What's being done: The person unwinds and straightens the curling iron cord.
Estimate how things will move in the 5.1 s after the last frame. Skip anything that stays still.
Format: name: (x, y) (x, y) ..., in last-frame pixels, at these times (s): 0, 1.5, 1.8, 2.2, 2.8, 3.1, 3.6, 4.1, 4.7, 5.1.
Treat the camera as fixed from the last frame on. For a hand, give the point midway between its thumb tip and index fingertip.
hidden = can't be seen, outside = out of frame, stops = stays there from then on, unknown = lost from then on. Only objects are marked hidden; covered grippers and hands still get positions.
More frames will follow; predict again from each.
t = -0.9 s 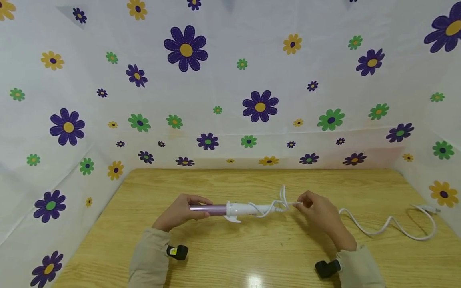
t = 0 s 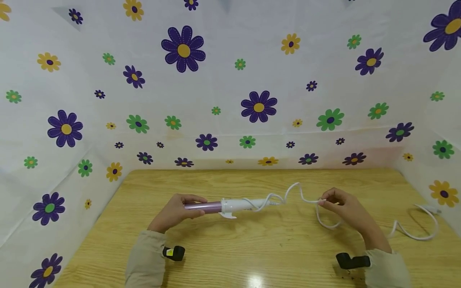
white power cord: (319, 214) (320, 215) (317, 215) (318, 219) (342, 221) (339, 222) (341, 222) (344, 222) stops
right hand: (318, 199) (320, 199) (311, 197) (298, 193) (284, 197) (282, 199) (284, 203) (291, 200) (300, 191) (301, 186)

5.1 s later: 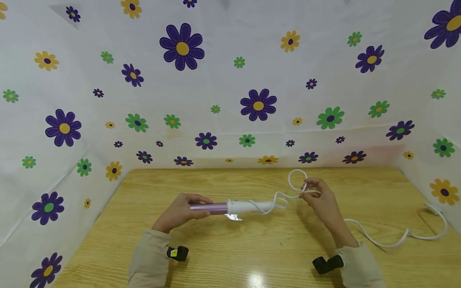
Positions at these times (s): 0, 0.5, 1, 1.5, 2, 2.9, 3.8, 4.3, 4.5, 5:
white and purple curling iron: (233, 207) (229, 204) (229, 196) (235, 208) (235, 213) (225, 202) (225, 204) (227, 205) stops
white power cord: (346, 220) (322, 219) (321, 211) (324, 218) (327, 214) hidden (311, 207) (311, 207) (311, 207) (309, 202)
left hand: (214, 206) (210, 203) (208, 198) (214, 206) (214, 209) (205, 203) (207, 202) (208, 204) stops
right hand: (301, 185) (308, 186) (315, 188) (320, 183) (338, 178) unknown

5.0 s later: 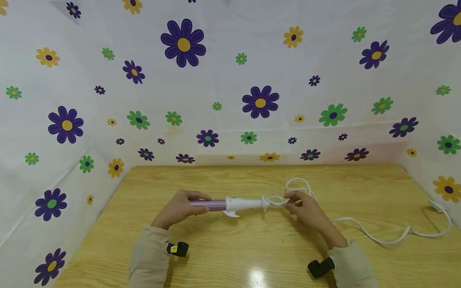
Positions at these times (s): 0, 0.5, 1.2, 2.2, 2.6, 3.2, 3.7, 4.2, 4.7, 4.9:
white and purple curling iron: (232, 204) (230, 204) (229, 202) (219, 204) (202, 203) (202, 214) (207, 217) (215, 215) stops
white power cord: (313, 195) (311, 194) (323, 185) (333, 202) (332, 200) (327, 204) stops
left hand: (213, 203) (211, 202) (208, 201) (201, 202) (184, 202) (185, 212) (187, 215) (217, 203) (234, 209) (235, 211)
right hand: (283, 199) (287, 201) (298, 198) (329, 187) (334, 193) (327, 197) (326, 197) stops

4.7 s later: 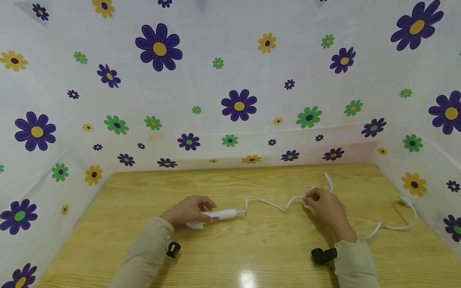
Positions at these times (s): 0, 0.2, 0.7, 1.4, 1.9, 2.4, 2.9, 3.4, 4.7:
white and purple curling iron: (197, 219) (196, 220) (196, 220) (174, 227) (153, 234) (144, 237) stops
white power cord: (304, 202) (303, 201) (304, 202) (295, 185) (285, 190) (284, 190) (270, 175) (273, 191) (270, 192)
left hand: (217, 212) (217, 213) (216, 214) (189, 212) (166, 215) (155, 218) (151, 215) (153, 214) (155, 224)
right hand: (304, 198) (303, 197) (310, 205) (322, 204) (346, 199) (349, 198) (303, 185) (316, 189) (311, 199)

